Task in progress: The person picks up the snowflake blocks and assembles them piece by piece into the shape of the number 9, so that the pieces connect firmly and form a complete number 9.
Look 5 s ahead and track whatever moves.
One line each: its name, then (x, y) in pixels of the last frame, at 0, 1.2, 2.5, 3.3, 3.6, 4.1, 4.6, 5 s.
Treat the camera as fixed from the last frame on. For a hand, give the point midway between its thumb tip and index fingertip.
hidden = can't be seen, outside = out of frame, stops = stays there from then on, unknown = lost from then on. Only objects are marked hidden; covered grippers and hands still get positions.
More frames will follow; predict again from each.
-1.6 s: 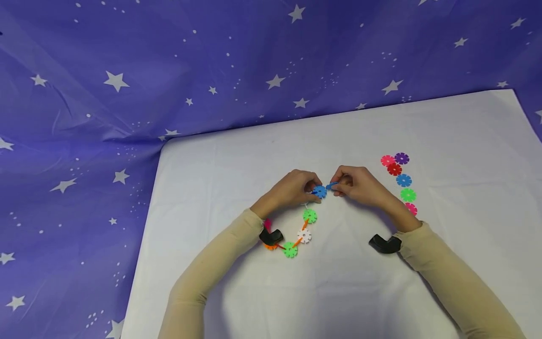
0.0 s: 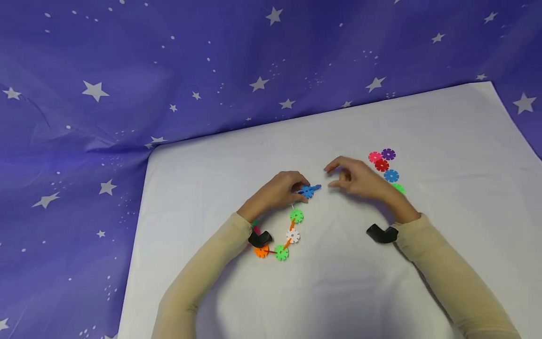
multicolored snowflake block assembly: (296, 217) (294, 214) (291, 212) (290, 208) stops
dark blue snowflake block: (316, 187) (312, 185) (312, 185) (309, 182) stops
coral pink snowflake block: (374, 157) (347, 162) (321, 185) (320, 183) (317, 181) stops
red snowflake block: (381, 165) (381, 165) (381, 165) (381, 165) (381, 165) (371, 168) (329, 179) (325, 179)
left hand: (309, 194) (310, 188) (312, 188) (312, 186) (310, 185) (316, 184) stops

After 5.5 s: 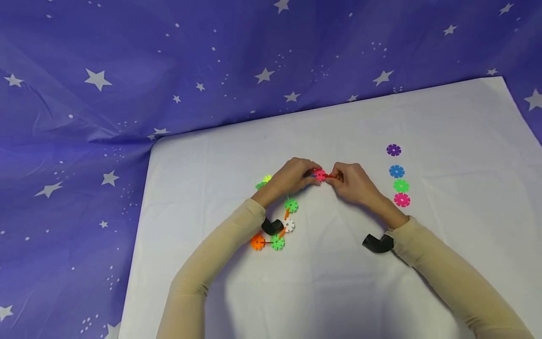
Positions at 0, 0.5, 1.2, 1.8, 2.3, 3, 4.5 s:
light blue snowflake block: (396, 171) (396, 171) (397, 170) (350, 181) (341, 181) stops
green snowflake block: (401, 186) (401, 186) (401, 186) (401, 186) (401, 186) (401, 186) (352, 180)
left hand: (321, 176) (311, 177) (309, 179) (331, 178) (330, 178) (331, 178) (339, 179)
right hand: (329, 182) (338, 179) (398, 172) (352, 178) (342, 179) (339, 178) (355, 183)

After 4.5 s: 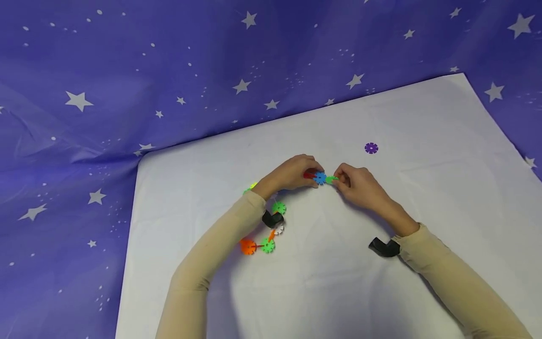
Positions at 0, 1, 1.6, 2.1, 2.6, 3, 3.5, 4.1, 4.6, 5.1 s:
green snowflake block: (332, 179) (330, 179) (326, 179) (323, 180) stops
hot pink snowflake block: (382, 194) (382, 194) (382, 194) (382, 194) (373, 191) (336, 179) (333, 179) (331, 179) stops
left hand: (320, 179) (319, 181) (317, 182) (311, 181) (302, 179) (320, 177) stops
right hand: (335, 182) (333, 184) (328, 183) (380, 193) (373, 187) (339, 177) (335, 176) stops

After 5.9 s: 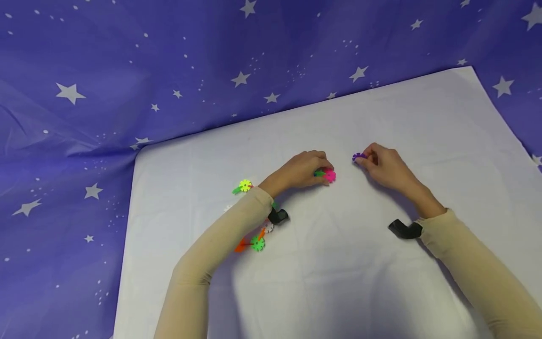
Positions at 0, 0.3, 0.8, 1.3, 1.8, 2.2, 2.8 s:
purple snowflake block: (359, 156) (342, 175) (340, 175) (336, 176) (334, 175) (333, 177) (329, 178)
right hand: (362, 160) (343, 179) (341, 181) (338, 181) (338, 181) (337, 183) (332, 182)

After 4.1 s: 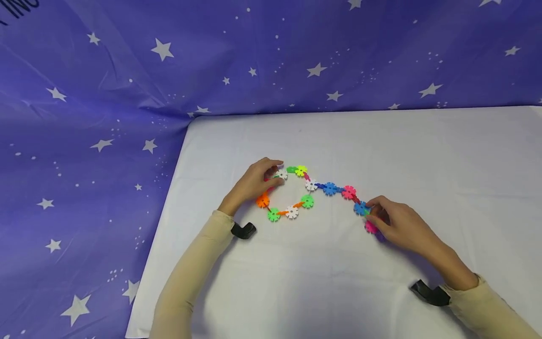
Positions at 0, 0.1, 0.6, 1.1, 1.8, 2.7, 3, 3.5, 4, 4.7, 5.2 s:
multicolored snowflake block assembly: hidden (308, 202) (312, 202) (327, 207) (335, 203) (335, 204) (333, 204) (334, 203) (328, 200) stops
dark blue snowflake block: hidden (321, 186) (332, 195) (349, 209) (357, 211) (357, 212) (354, 212) (354, 212) (343, 216) stops
coral pink snowflake block: hidden (349, 192) (356, 215) (365, 236) (365, 241) (365, 244) (363, 244) (361, 243) (337, 245) (334, 245) (331, 243)
red snowflake block: hidden (356, 199) (357, 225) (364, 247) (361, 251) (361, 254) (359, 253) (356, 253) (328, 251) (326, 250) (321, 248)
light blue snowflake block: hidden (362, 207) (357, 235) (361, 258) (356, 259) (356, 262) (354, 262) (350, 261) (320, 256) (318, 255) (313, 252)
green snowflake block: hidden (368, 218) (360, 246) (359, 269) (351, 270) (351, 272) (349, 272) (345, 270) (312, 262) (309, 260) (304, 255)
hot pink snowflake block: hidden (372, 226) (361, 257) (355, 279) (346, 279) (346, 281) (344, 281) (339, 280) (303, 267) (299, 264) (294, 259)
purple snowflake block: hidden (381, 237) (362, 271) (351, 293) (340, 291) (339, 294) (339, 293) (332, 291) (293, 273) (289, 271) (283, 263)

